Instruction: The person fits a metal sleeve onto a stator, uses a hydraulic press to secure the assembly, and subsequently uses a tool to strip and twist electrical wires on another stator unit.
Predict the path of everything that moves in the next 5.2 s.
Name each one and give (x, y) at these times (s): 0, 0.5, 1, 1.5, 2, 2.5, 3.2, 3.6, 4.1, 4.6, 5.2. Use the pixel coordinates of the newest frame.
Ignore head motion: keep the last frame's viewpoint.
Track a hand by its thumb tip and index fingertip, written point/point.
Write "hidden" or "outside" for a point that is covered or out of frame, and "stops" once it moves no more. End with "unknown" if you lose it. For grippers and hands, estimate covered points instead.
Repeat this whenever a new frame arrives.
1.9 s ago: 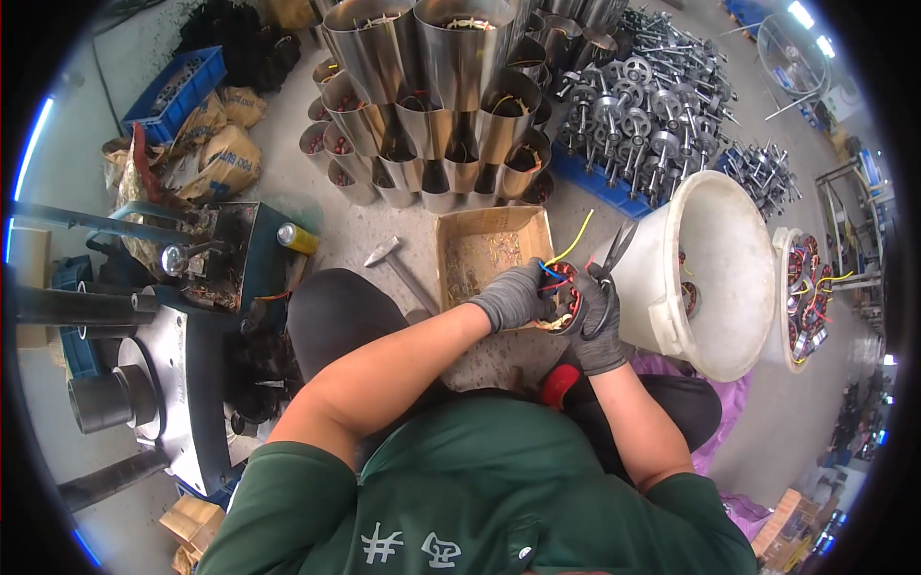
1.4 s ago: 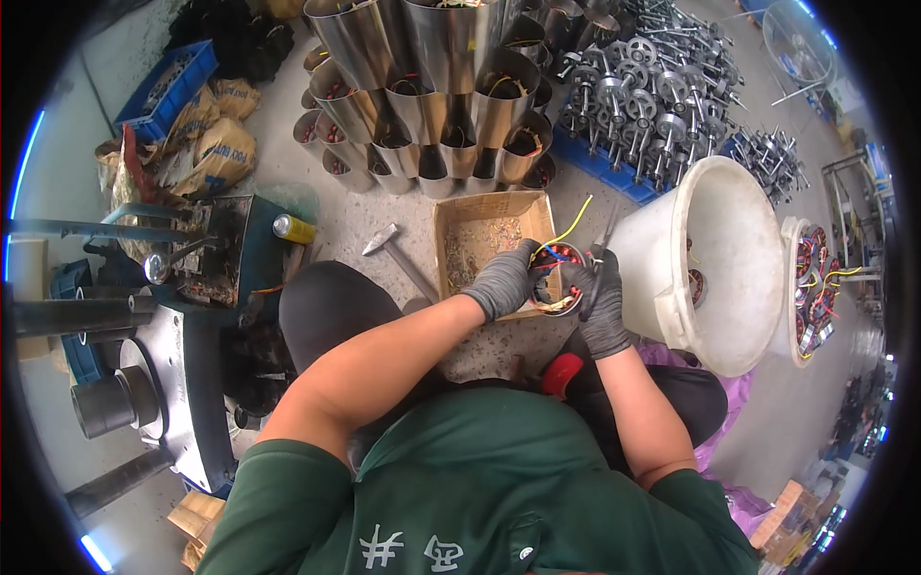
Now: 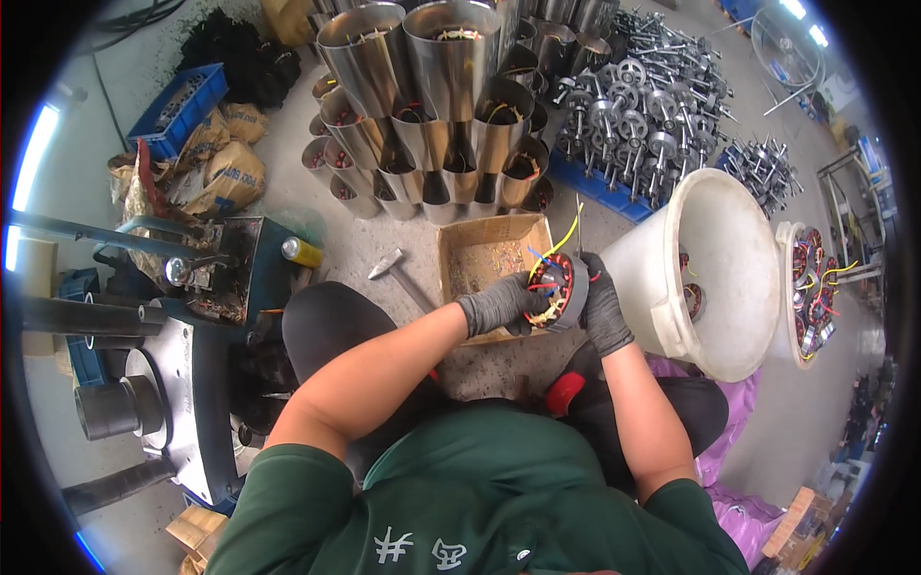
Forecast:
stator with colored wires: (558, 292) (565, 299) (572, 278) (591, 266) (585, 275) (569, 290) (570, 295) (562, 296) (501, 292) (504, 299) (509, 292)
black-handled scissors: (583, 252) (590, 258) (583, 236) (604, 221) (616, 232) (619, 244) (591, 250) (573, 252) (575, 284) (552, 291) (548, 305)
left hand: (548, 302)/(549, 297) (543, 282)/(537, 271) (550, 266)/(545, 290) (515, 226)/(517, 256) (522, 231)/(522, 224) (550, 271)/(550, 268) (547, 264)/(548, 261) (551, 288)/(560, 286) (520, 267)/(531, 261) (517, 275)/(527, 270) (521, 259)/(524, 269)
right hand: (582, 257)/(566, 255) (569, 274)/(551, 271) (545, 278)/(537, 273) (586, 255)/(557, 248) (555, 281)/(565, 250) (602, 252)/(569, 251) (549, 290)/(543, 279) (524, 297)/(510, 277) (560, 284)/(561, 275) (538, 295)/(536, 289) (532, 314)/(532, 301)

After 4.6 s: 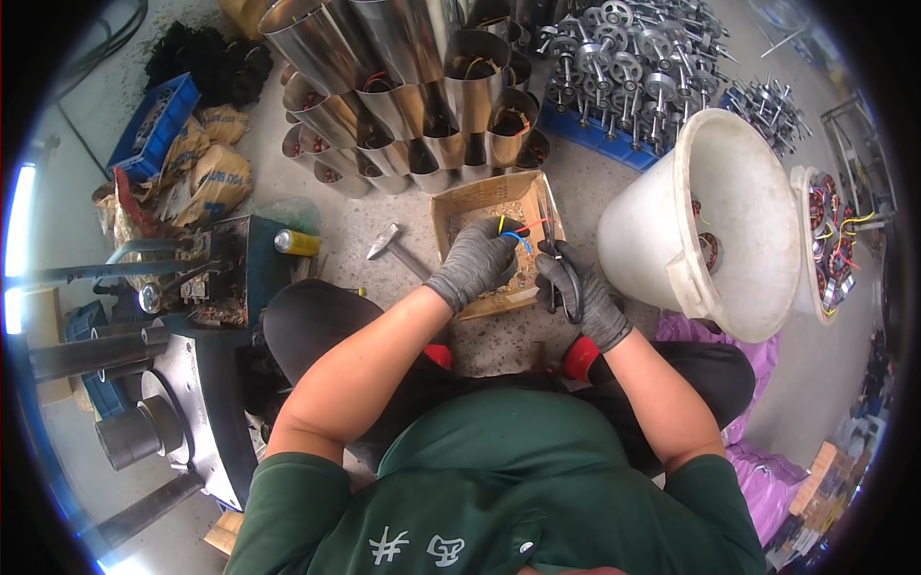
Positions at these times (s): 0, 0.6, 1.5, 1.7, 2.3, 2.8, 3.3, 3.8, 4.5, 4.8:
stator with colored wires: (502, 267) (508, 260) (505, 258) (508, 259) hidden hidden (350, 197) (304, 362) hidden hidden
black-handled scissors: (554, 253) (552, 268) (535, 265) (537, 260) (538, 274) (547, 267) (584, 233) (602, 234) (762, 230) (730, 234)
left hand: (514, 240)/(524, 234) (516, 222)/(521, 233) (512, 225)/(516, 235) (517, 231)/(518, 241) (502, 256)/(504, 237) (502, 262)/(500, 253) (318, 169)/(329, 179) (295, 339)/(303, 346) (267, 282)/(276, 279) (333, 129)/(339, 102)
right hand: (539, 260)/(537, 253) (536, 280)/(535, 266) (526, 281)/(511, 272) (530, 270)/(516, 274) (518, 286)/(526, 261) (533, 280)/(536, 283) (572, 237)/(571, 244) (591, 245)/(586, 241) (751, 234)/(744, 229) (731, 250)/(734, 238)

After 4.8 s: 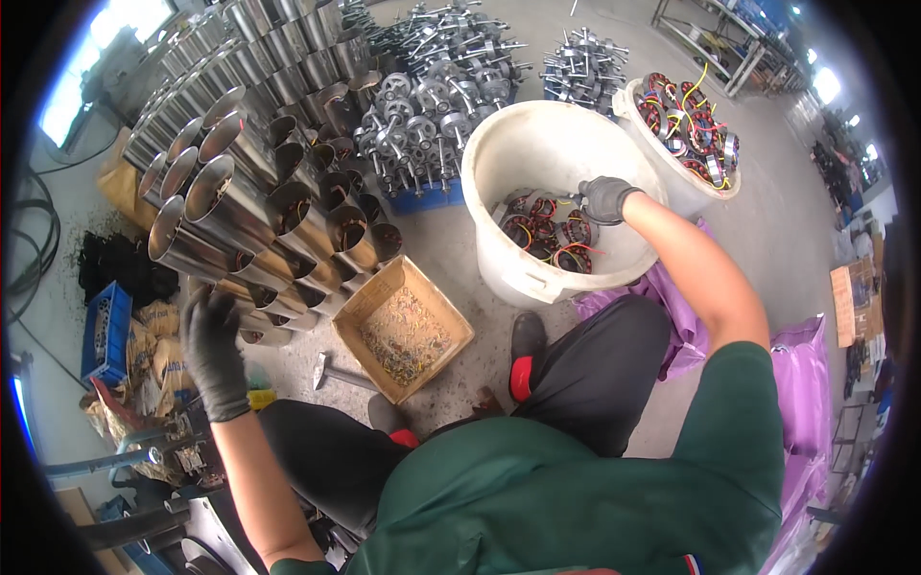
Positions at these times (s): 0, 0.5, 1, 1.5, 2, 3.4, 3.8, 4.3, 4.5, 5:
black-handled scissors: (578, 198) (518, 200) (529, 175) (543, 141) (619, 152) (645, 332) (700, 451) (754, 327) (718, 192) (549, 130)
large white plastic bucket: (558, 203) (558, 203) (558, 203) (558, 203) (563, 204) (557, 199) (561, 199) (554, 197) (542, 192) (535, 255)
crumpled purple plastic bag: (673, 309) (673, 309) (673, 309) (673, 309) (673, 309) (688, 308) (697, 380) (751, 372) stops
small heap of wired stators: (548, 231) (548, 231) (548, 231) (548, 231) (548, 231) (567, 236) (574, 236) (565, 234) (557, 232) (554, 268)
left hand: (219, 315)/(215, 294) (364, 273)/(365, 266) (399, 288)/(396, 282) (406, 287)/(403, 277) (416, 307)/(414, 291) (543, 270)/(529, 259) (543, 270)/(527, 259) (543, 284)/(535, 259) (551, 288)/(559, 263) (510, 375)/(515, 358)
right hand: (585, 211)/(586, 198) (504, 227)/(516, 233) (504, 240)/(512, 244) (518, 154)/(519, 158) (613, 172)/(624, 152) (632, 327)/(645, 332) (694, 437)/(693, 452) (730, 335)/(747, 312) (697, 202)/(713, 180) (554, 156)/(557, 127)

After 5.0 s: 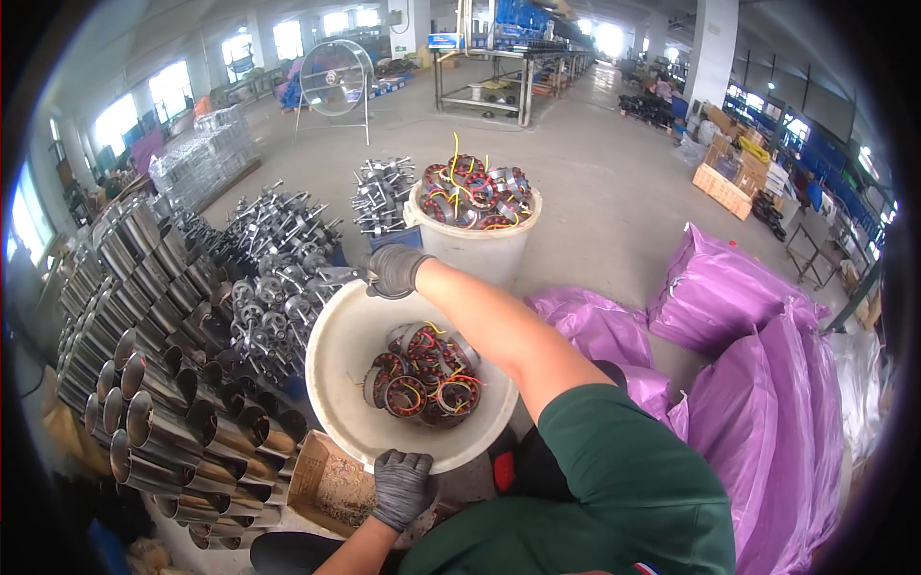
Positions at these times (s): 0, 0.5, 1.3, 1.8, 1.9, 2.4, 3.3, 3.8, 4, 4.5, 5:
black-handled scissors: (363, 273) (534, 253) (652, 267) (683, 339) (663, 314) (677, 247) (610, 312) (583, 291) (515, 353) (547, 333) (551, 307)
large white plastic bucket: (410, 374) (491, 332) (562, 309) (608, 288) (596, 274) (614, 279) (568, 333) (537, 364) (520, 375) (533, 357) (526, 345)
small heap of wired stators: (424, 375) (477, 363) hidden hidden hidden hidden (565, 322) (558, 341) (543, 350) (510, 370) (520, 349)
left hand: (434, 474)/(428, 459) (457, 403)/(448, 375) (559, 366)/(559, 342) (552, 280)/(562, 271) (551, 284)/(567, 268) (378, 460)/(383, 448) (375, 472)/(371, 460) (378, 477)/(371, 461) (379, 486)/(373, 470) (367, 487)/(360, 469) (342, 519)/(329, 492)
right hand: (374, 292)/(369, 266) (540, 257)/(544, 254) (637, 279)/(644, 273) (661, 321)/(660, 316) (647, 311)/(649, 303) (669, 253)/(676, 253) (596, 306)/(621, 279) (575, 303)/(584, 297) (518, 361)/(524, 353) (549, 344)/(549, 331) (561, 320)/(564, 313)

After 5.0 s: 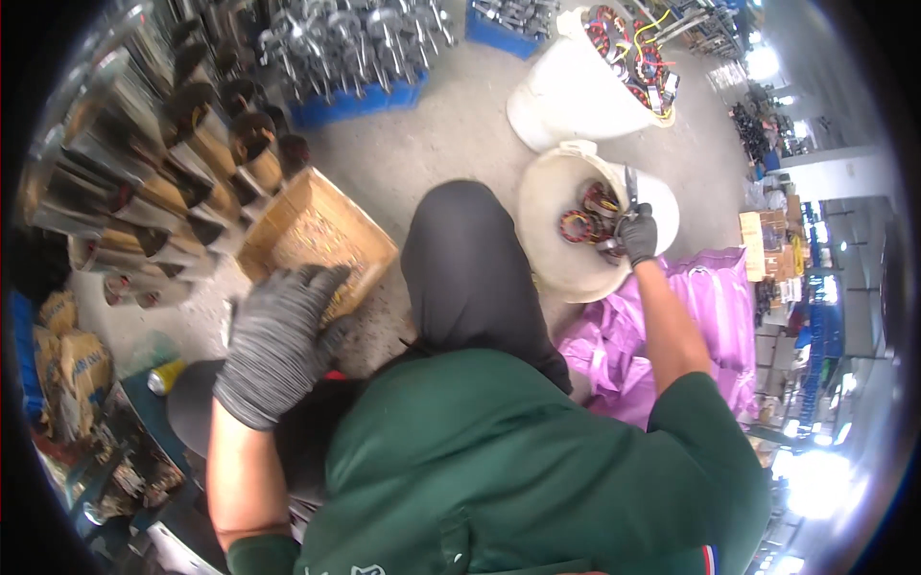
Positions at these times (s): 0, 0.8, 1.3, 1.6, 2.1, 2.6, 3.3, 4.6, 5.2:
black-handled scissors: (632, 207) (648, 248) (558, 271) (513, 328) (510, 352) (647, 178) (360, 205) (299, 166) (371, 172)
large white plastic bucket: (593, 218) (610, 226) (633, 218) stops
stator with colored wires: hidden hidden (516, 370) (516, 370) (523, 362) (653, 206) (337, 235) (298, 230) (317, 211)
small heap of wired stators: (594, 220) (573, 241) (599, 239) stops
left hand: (347, 320)/(348, 271) (346, 296)/(340, 277) (303, 315)/(302, 296) (287, 325)/(286, 310) (304, 305)/(302, 290) (323, 234)/(321, 220) (321, 205)/(342, 208) (296, 215)/(292, 221) (303, 218)/(296, 227)
right hand: (632, 224)/(638, 221) (642, 249)/(652, 244) (552, 277)/(562, 268) (500, 339)/(514, 336) (516, 364)/(521, 358) (637, 194)/(609, 189) (355, 204)/(336, 227) (332, 211)/(315, 214) (358, 176)/(354, 192)

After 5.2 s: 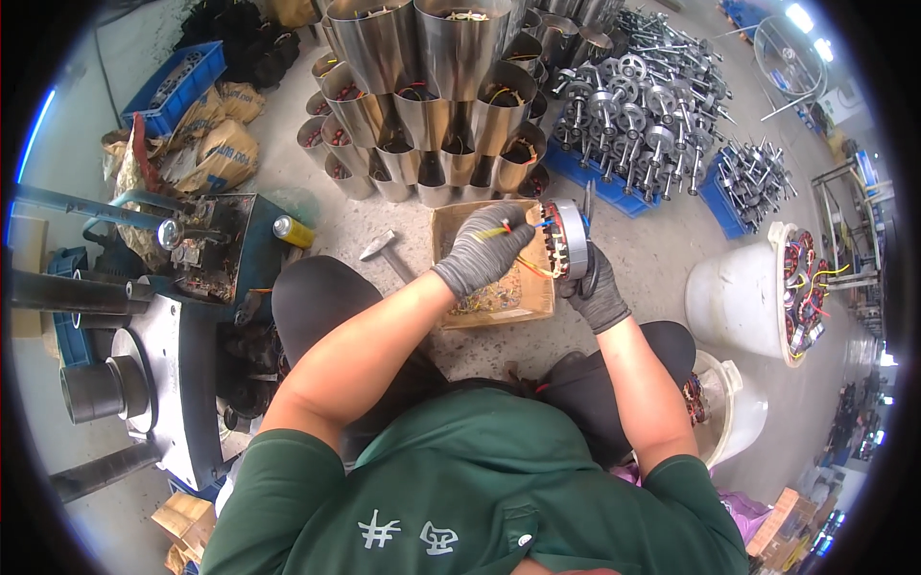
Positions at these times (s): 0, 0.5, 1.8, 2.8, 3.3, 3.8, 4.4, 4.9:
black-handled scissors: (589, 241) (567, 246) (562, 299) (592, 239) (532, 276) (541, 282) (528, 282) (534, 288)
stator with colored wires: (564, 240) (542, 256) (550, 258) (475, 283) (478, 283) (482, 286) (479, 296) (475, 292)
left hand: (529, 233)/(518, 234) (517, 278)/(513, 261) (547, 219)/(552, 214) (509, 226)/(516, 236) (505, 241)/(512, 246) (506, 254)/(508, 251) (499, 268)/(506, 263) (492, 276)/(487, 275)
right hand: (578, 236)/(566, 245) (560, 244)/(542, 247) (557, 257)/(541, 266) (566, 242)/(571, 234) (525, 280)/(516, 278) (527, 293)/(522, 283) (515, 300)/(518, 296) (520, 300)/(525, 272)

